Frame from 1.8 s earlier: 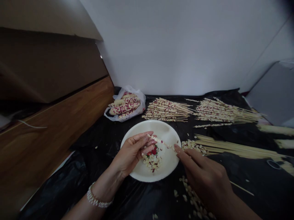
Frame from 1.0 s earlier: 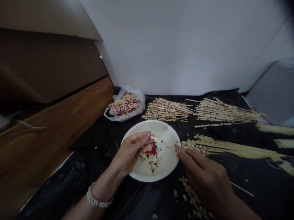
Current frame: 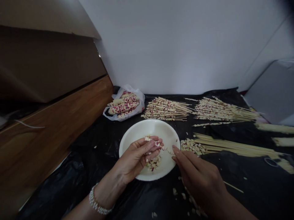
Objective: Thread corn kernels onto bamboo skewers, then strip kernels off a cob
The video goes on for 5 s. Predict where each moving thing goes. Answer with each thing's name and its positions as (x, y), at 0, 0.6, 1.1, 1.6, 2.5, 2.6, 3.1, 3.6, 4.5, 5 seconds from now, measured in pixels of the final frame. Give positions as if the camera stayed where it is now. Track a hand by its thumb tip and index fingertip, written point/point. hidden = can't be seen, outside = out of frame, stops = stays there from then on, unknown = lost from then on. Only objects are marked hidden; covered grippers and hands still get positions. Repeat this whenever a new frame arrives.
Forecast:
handful of corn kernels: (149, 149) (151, 153) (150, 149) (151, 152) (144, 152) (144, 152) (140, 152) stops
left hand: (156, 143)/(158, 139) (155, 138)/(158, 133) (152, 137)/(156, 137) (155, 140)/(161, 136) (170, 188)/(159, 175) (172, 191)/(158, 176) (149, 136)/(147, 148) (145, 142)/(150, 133) (143, 136)/(147, 133) (146, 137)/(148, 132)
right hand: (183, 162)/(173, 149) (183, 162)/(174, 150) (182, 163)/(172, 151) (179, 160)/(171, 151) (176, 157)/(172, 156) (176, 157)/(172, 156) (175, 156)/(172, 157) (178, 157)/(174, 152) (178, 158)/(174, 152) (180, 158)/(173, 149)

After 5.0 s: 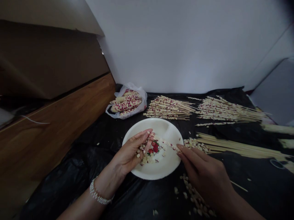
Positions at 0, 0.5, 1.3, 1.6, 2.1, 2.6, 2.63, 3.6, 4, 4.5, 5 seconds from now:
left hand: (149, 135)/(151, 130) (148, 136)/(151, 132) (152, 139)/(155, 135) (156, 139)/(158, 135) (146, 133)/(154, 133) (152, 133)/(155, 130) (151, 131)/(155, 130) (154, 132)/(155, 131) (153, 131)/(155, 130) (151, 133)/(153, 130) (153, 133)/(153, 130)

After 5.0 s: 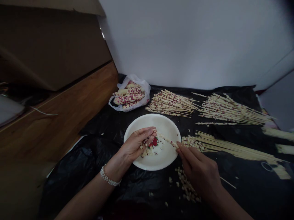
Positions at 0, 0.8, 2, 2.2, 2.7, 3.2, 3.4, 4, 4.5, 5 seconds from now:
handful of corn kernels: (145, 143) (149, 149) (145, 144) (145, 144) (144, 144) (145, 144) (145, 144) (145, 144) (145, 145) (147, 146)
left hand: (153, 131)/(153, 128) (159, 135)/(161, 133) (152, 131)/(153, 128) (152, 131)/(154, 128) (152, 132)/(152, 128) (152, 133)/(151, 128) (152, 132)/(151, 128) (152, 132)/(151, 128) (154, 132)/(153, 125) (154, 132)/(152, 124)

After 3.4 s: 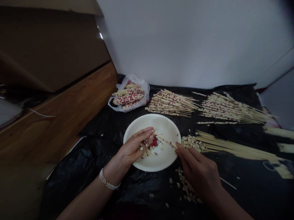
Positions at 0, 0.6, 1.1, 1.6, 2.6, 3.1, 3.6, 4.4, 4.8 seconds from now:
left hand: (151, 133)/(150, 129) (151, 133)/(151, 128) (154, 132)/(153, 126) (154, 133)/(152, 125) (159, 135)/(157, 128) (153, 136)/(156, 131) (151, 137)/(156, 131) (159, 168)/(151, 166) (150, 130)/(151, 135)

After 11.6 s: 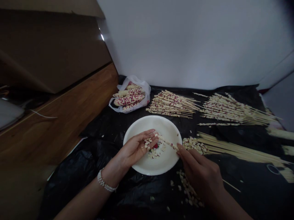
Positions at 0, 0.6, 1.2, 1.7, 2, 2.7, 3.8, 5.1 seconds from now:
left hand: (151, 138)/(154, 130) (147, 131)/(152, 129) (152, 136)/(154, 131) (154, 136)/(157, 132) (152, 134)/(157, 132) (153, 136)/(154, 132) (153, 137)/(154, 133) (153, 133)/(158, 133)

